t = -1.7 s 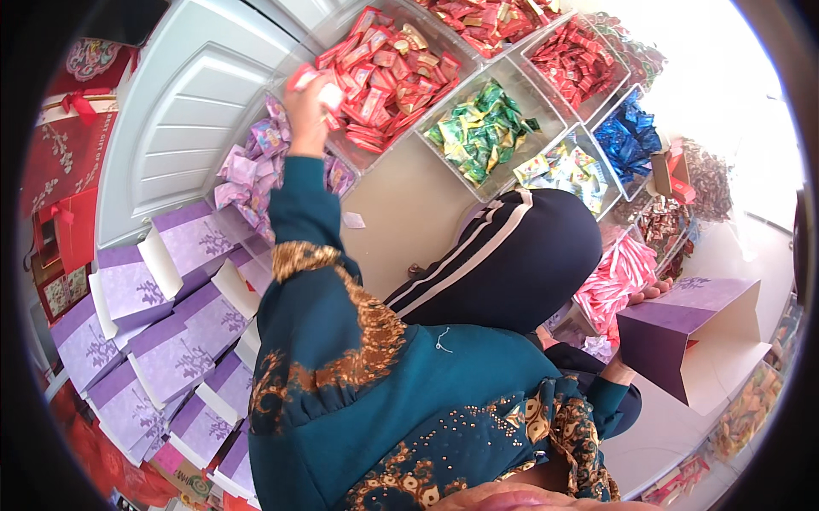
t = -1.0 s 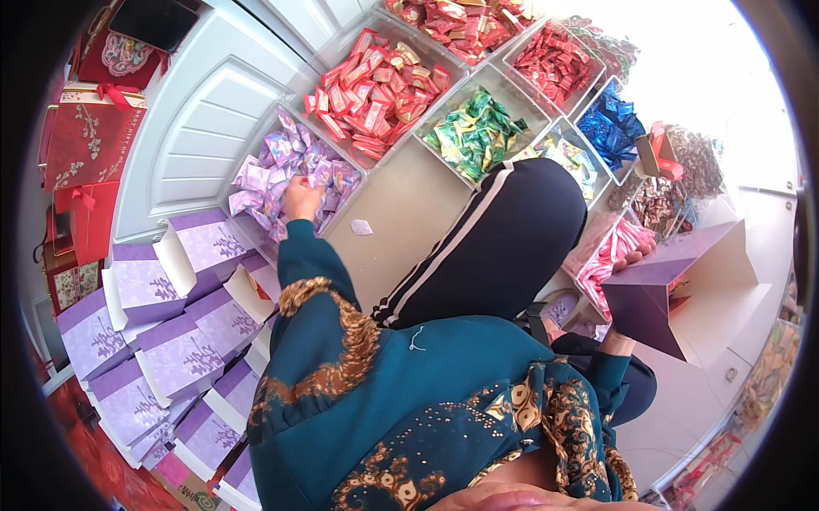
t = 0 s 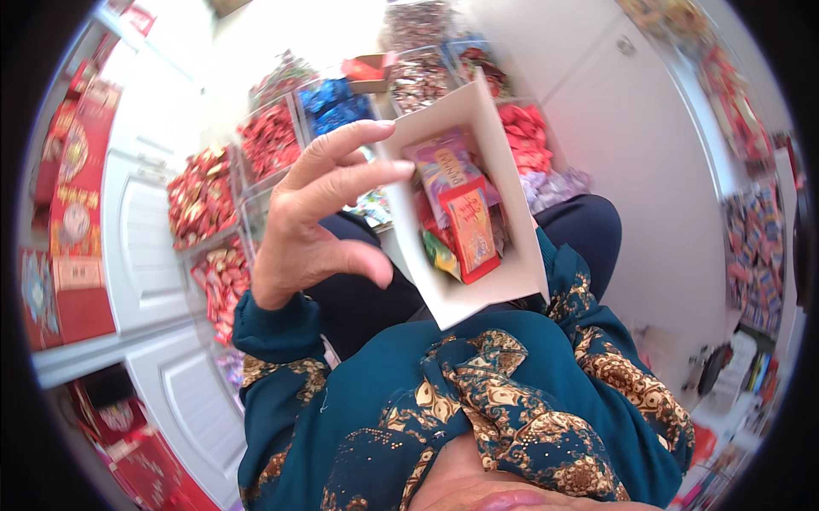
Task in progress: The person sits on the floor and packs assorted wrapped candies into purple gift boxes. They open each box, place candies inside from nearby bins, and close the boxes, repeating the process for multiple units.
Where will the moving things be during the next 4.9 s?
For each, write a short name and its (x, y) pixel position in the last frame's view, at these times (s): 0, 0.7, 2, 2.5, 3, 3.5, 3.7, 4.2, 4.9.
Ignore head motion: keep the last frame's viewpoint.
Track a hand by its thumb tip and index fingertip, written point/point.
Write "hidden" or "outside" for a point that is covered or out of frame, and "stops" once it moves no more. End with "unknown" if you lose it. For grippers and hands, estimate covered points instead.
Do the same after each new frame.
open purple gift box: (467, 204) (677, 220) (539, 433) (531, 430) (546, 441) hidden hidden hidden hidden
handful of red and green wrapped candies: (466, 233) (638, 198) hidden hidden hidden hidden hidden hidden hidden
purple wrapped candy: (447, 166) (626, 182) hidden hidden hidden hidden hidden hidden hidden
left hand: (397, 265)/(394, 170) (593, 183)/(603, 183) (496, 159)/(497, 150) (425, 135)/(425, 132) (440, 144)/(439, 141) (368, 128)/(363, 124) (374, 158)/(370, 157) (353, 163)/(351, 158) (342, 142)/(341, 140)
right hand: (502, 156)/(451, 152) (617, 215)/(624, 212) (525, 410)/(530, 408) (512, 412)/(516, 424) (568, 402)/(567, 401) (559, 226)/(558, 214) (489, 151)/(483, 144) (430, 114)/(426, 110) unknown

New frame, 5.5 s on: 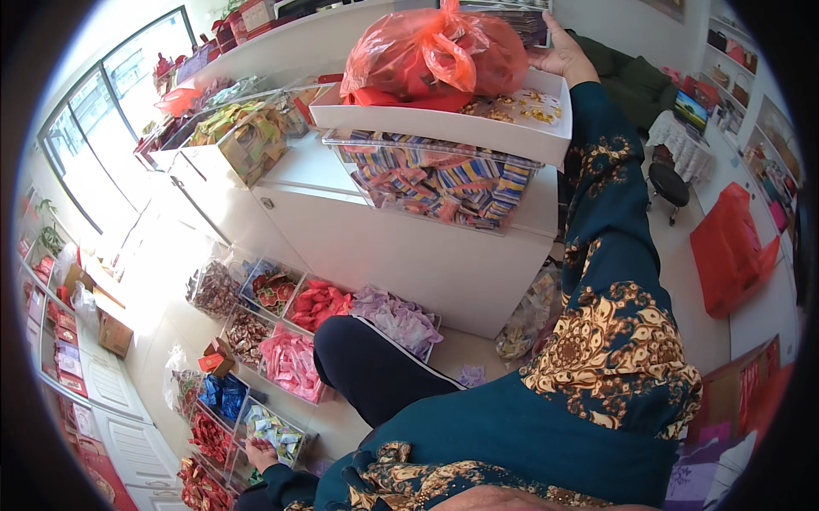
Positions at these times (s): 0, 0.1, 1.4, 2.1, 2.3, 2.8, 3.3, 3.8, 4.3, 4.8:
stack of flat purple gift boxes: (509, 26) (510, 24) outside (265, 424) (254, 429) (302, 415) (297, 427) (294, 428) (298, 421) (297, 418)
thin rubber band: hidden hidden hidden (267, 430) (257, 432) (299, 408) (290, 431) (290, 431) (281, 436) (338, 418)
left hand: (242, 437)/(248, 437) (244, 444)/(251, 444) (190, 392)/(187, 380) (250, 445)/(251, 428) (243, 458)/(243, 438) (277, 439)/(272, 424) (273, 439)/(265, 424) (271, 442)/(259, 422) (271, 442)/(261, 422) (272, 442)/(267, 425)
right hand: (539, 13)/(534, 27) (536, 5)/(521, 20) outside (311, 419)/(267, 360) (304, 425)/(259, 355) (300, 395)/(267, 384) (275, 410)/(273, 409) (270, 404)/(267, 405) (251, 402)/(250, 395) (318, 376)/(334, 359)

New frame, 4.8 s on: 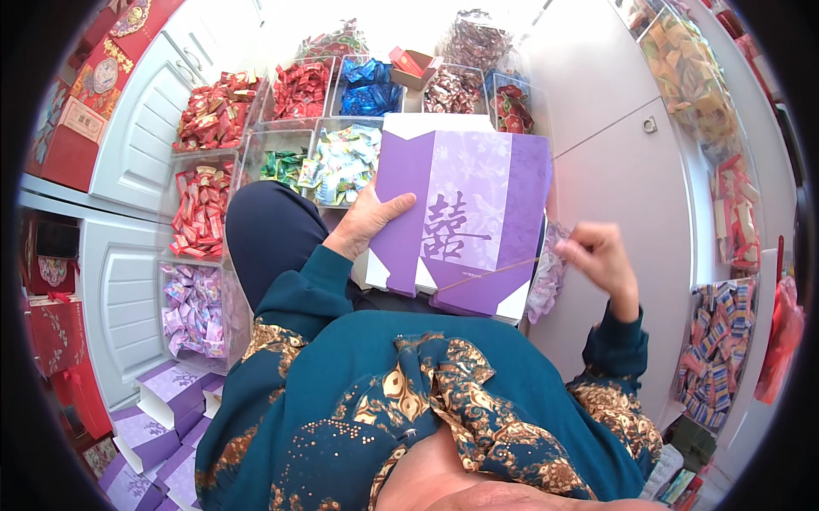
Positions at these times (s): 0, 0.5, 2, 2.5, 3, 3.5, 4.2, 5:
stack of flat purple gift boxes: (458, 215) (463, 226) (451, 191) (478, 236) (455, 173) (413, 192) (402, 237) (291, 215)
thin rubber band: (502, 270) (485, 304) hidden hidden hidden hidden hidden hidden
left hand: (415, 196)/(410, 172) (419, 205)/(417, 184) (403, 187)/(405, 181) (433, 219)/(422, 188) (405, 223)/(393, 175) (391, 351)/(411, 314) (298, 234)/(390, 91) (213, 231)/(194, 151)
right hand: (556, 243)/(574, 253) (547, 270)/(550, 271) (558, 367)/(563, 367) (579, 246)/(555, 222) (577, 183)/(580, 93) (404, 175)/(405, 56) (413, 219)/(404, 122) (389, 251)/(383, 222)

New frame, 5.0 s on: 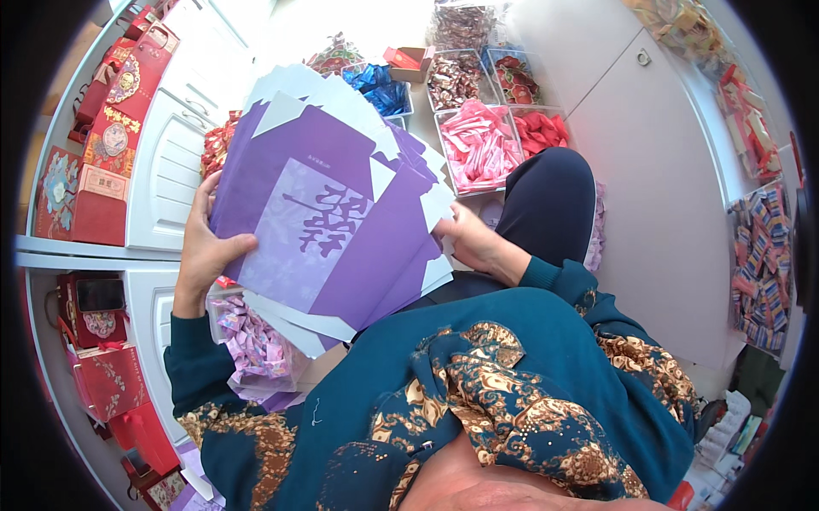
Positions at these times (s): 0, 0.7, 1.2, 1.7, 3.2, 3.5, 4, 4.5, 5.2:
stack of flat purple gift boxes: (330, 211) (345, 226) (354, 233) (332, 232) (387, 183) (270, 173) (165, 257) (165, 268) (168, 273)
left hand: (260, 238)/(227, 174) (264, 239)/(254, 202) (270, 252)/(267, 220) (261, 254)/(267, 227) (307, 215)/(329, 204) (284, 172)/(305, 149) (203, 232)/(217, 200) (205, 239)/(216, 208) (204, 240)/(211, 213)
right hand: (429, 226)/(419, 204) (471, 163)/(440, 169) (447, 298)/(426, 276) (408, 161)/(384, 168) (419, 148)/(413, 114) (443, 104)/(447, 77) (458, 144)/(450, 125) (483, 134)/(474, 123) (486, 148)/(479, 127)

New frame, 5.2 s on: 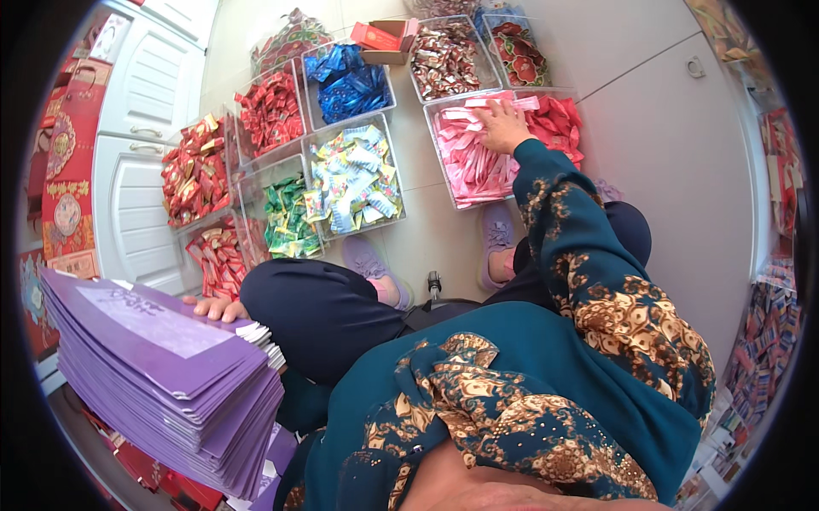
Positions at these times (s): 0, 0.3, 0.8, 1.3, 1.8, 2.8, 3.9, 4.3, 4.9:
stack of flat purple gift boxes: (166, 370) (169, 369) (167, 370) (167, 371) (172, 363) (169, 367) (175, 387) (177, 383) (174, 378)
pale blue and white wrapped candy: hidden hidden hidden hidden hidden hidden (370, 136) (338, 130) (333, 130)
left hand: (186, 317)/(184, 293) (186, 313)/(185, 294) (185, 314)/(186, 302) (183, 310)/(189, 311) (182, 299)/(195, 323) (183, 301)/(193, 318) (187, 333)/(181, 303) (186, 329)/(179, 302) (182, 328)/(174, 306)
right hand: (485, 138)/(476, 111) (476, 151)/(476, 111) (472, 168)/(474, 158) (463, 170)/(481, 139) (491, 157)/(493, 142) (468, 157)/(465, 138) (375, 176)/(368, 137) (351, 167)/(337, 133) (358, 165)/(338, 141)

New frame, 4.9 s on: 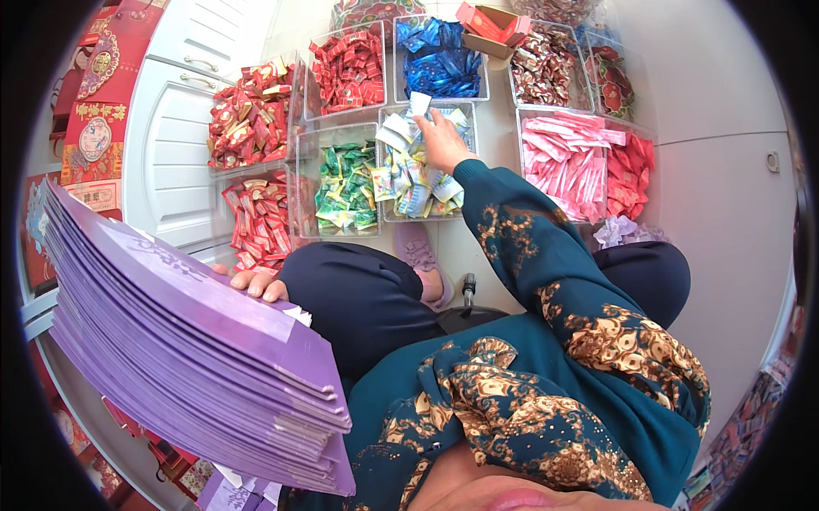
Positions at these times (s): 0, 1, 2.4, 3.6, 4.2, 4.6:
stack of flat purple gift boxes: (192, 339) (463, 203) (508, 163) (432, 178) (432, 178) hidden
single flat purple gift box: hidden (464, 203) (508, 158) (530, 215) (544, 254) (541, 253)
left hand: (215, 287)/(212, 263) (393, 225)/(389, 198) (477, 156)/(437, 132) (475, 184)/(479, 155) (473, 258)/(386, 191) (454, 241)/(465, 220)
right hand: (435, 146)/(419, 116) (556, 179)/(514, 170) (544, 166)/(551, 156) (568, 251)/(613, 176) (587, 280)/(628, 218) (595, 298)/(631, 234)

